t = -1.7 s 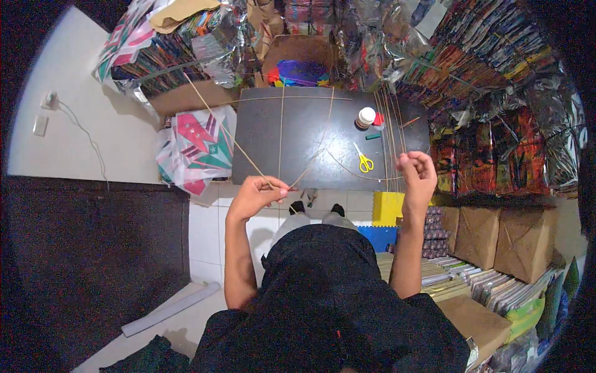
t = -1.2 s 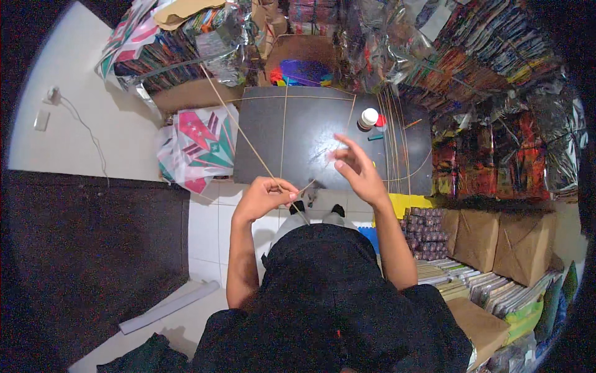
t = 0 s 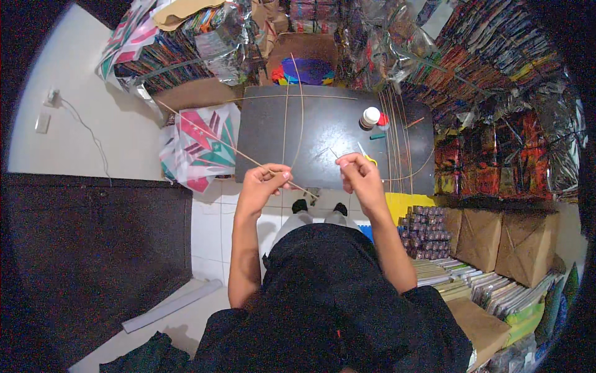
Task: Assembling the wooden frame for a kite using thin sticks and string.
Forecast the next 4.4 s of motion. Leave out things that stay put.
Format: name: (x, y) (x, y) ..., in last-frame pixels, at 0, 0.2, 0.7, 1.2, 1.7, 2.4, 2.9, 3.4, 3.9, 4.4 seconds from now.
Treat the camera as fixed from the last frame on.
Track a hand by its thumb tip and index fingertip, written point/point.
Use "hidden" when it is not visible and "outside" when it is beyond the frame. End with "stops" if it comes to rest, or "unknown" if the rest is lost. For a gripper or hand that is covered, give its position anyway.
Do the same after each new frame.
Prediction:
bamboo kite frame with string: (279, 176) (284, 175) (284, 171) (287, 167) (299, 163) (309, 165) (309, 163) (297, 166) (302, 159) (294, 158)
left hand: (288, 174)/(289, 171) (287, 168)/(288, 165) (284, 162)/(285, 159) (282, 159)/(284, 154) (234, 143)/(240, 133) (225, 144)/(231, 139) (301, 170)/(298, 162) (341, 174)/(339, 167) (345, 170)/(346, 167) (343, 165)/(343, 164)
right hand: (342, 163)/(337, 162) (334, 173)/(328, 174) (333, 180)/(325, 180) (330, 180)/(324, 180) (344, 175)/(340, 175) (354, 177)/(351, 179) (356, 173)/(354, 173) (349, 175)/(347, 173) (351, 174)/(350, 172) (353, 179)/(351, 163)

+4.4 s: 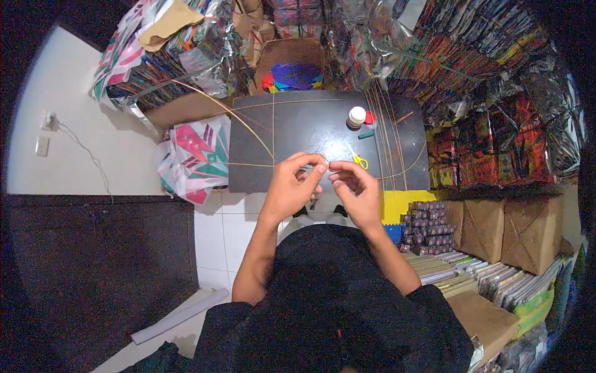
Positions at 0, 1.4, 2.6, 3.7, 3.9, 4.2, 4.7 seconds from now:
left hand: (324, 168)/(325, 166) (315, 167)/(315, 168) (319, 174)/(319, 172) (321, 179)/(321, 177) (321, 183)/(319, 183) (317, 185)/(314, 185) (315, 180)/(314, 178)
right hand: (336, 181)/(333, 165) (336, 170)/(334, 177) (332, 176)/(331, 175) (330, 181)/(330, 181) (329, 183)/(329, 183) (325, 188)/(327, 185) (326, 187)/(328, 184)

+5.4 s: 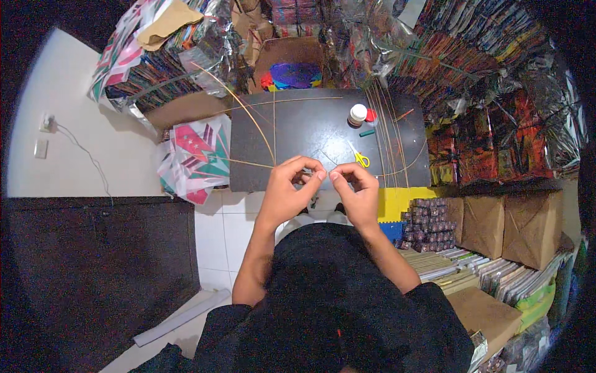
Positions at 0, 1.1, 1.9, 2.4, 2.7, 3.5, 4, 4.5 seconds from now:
bamboo kite frame with string: (276, 167) (275, 168) (316, 193) (323, 191) (334, 190) (355, 173) (356, 139) (346, 137)
left hand: (322, 175)/(321, 171) (318, 182)/(317, 180) (334, 231)/(331, 227) (328, 228)/(336, 207) (264, 185)/(261, 176) (280, 151)/(289, 145) (315, 169)/(325, 166) (322, 163)/(336, 161)
right hand: (333, 176)/(334, 175) (330, 180)/(329, 177) (346, 170)/(341, 166) (358, 171)/(352, 171) (369, 175)/(363, 173) (396, 165)/(391, 162) (394, 141)/(390, 138) (385, 137)/(379, 134)

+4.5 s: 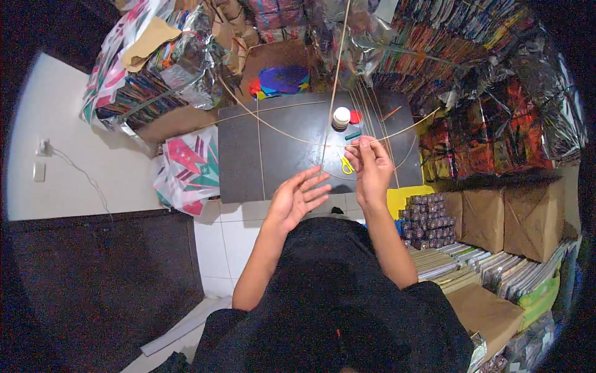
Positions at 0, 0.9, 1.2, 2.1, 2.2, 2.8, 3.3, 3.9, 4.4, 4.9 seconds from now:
bamboo kite frame with string: (325, 145) (317, 148) (312, 149) (306, 160) (310, 162) (320, 160) (315, 168) (317, 173) (323, 169) (315, 172)
left hand: (303, 172)/(319, 169) (317, 180)/(330, 186) (312, 182)/(323, 190) (306, 191)/(317, 198) (308, 194)/(319, 199) (284, 205)/(277, 192) (243, 170)/(238, 161) (225, 144)/(225, 134) (234, 165)/(236, 157) (282, 175)/(281, 164)
right hand: (366, 141)/(360, 138) (356, 142)/(350, 139) (344, 149)/(338, 144) (309, 179)/(305, 176) (309, 178)/(304, 175) (314, 174)/(310, 171) (310, 182)/(307, 179) (314, 189)/(310, 186) (319, 184)/(315, 181) (312, 187)/(308, 185)

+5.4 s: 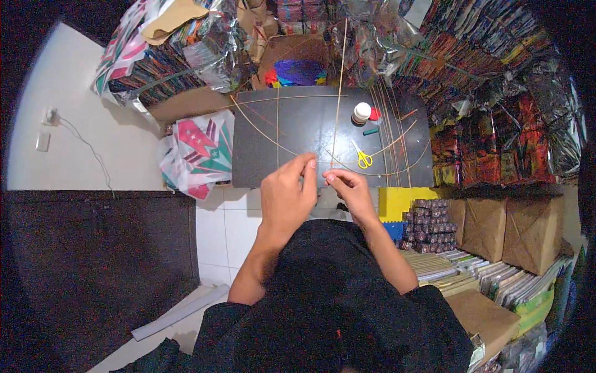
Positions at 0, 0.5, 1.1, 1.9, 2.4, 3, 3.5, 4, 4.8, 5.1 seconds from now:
bamboo kite frame with string: (332, 162) (329, 164) (326, 169) (323, 171) (323, 169) stops
left hand: (313, 164)/(313, 159) (300, 166)/(300, 171) (256, 162)/(250, 146) (252, 152)/(225, 143) (264, 149)/(227, 139) (262, 154)/(230, 140) (260, 158)/(230, 138) (263, 154)/(230, 135) (260, 153)/(233, 130) (263, 154)/(235, 127)

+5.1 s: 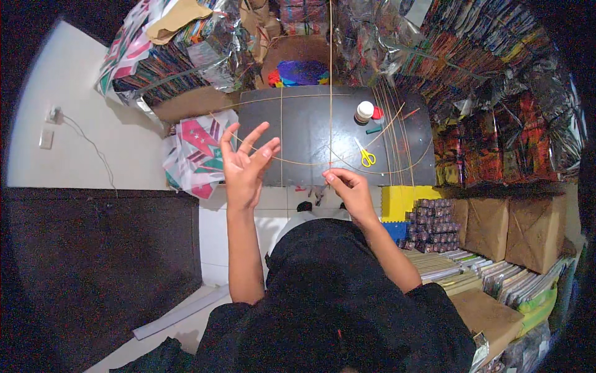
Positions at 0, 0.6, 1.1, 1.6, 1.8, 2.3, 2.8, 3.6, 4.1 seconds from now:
bamboo kite frame with string: (331, 163) (333, 160) (335, 158) (340, 157) stops
left hand: (268, 150)/(240, 123) (275, 157)/(241, 118) (272, 159)/(239, 122) (267, 166)/(236, 134) (268, 173)/(240, 141) (262, 181)/(251, 156) (286, 158)/(285, 148) (248, 152)/(251, 149) (241, 154)/(243, 151)
right hand: (329, 176)/(324, 174) (331, 172)/(327, 170) (332, 172)/(327, 170) (336, 171)/(331, 169) stops

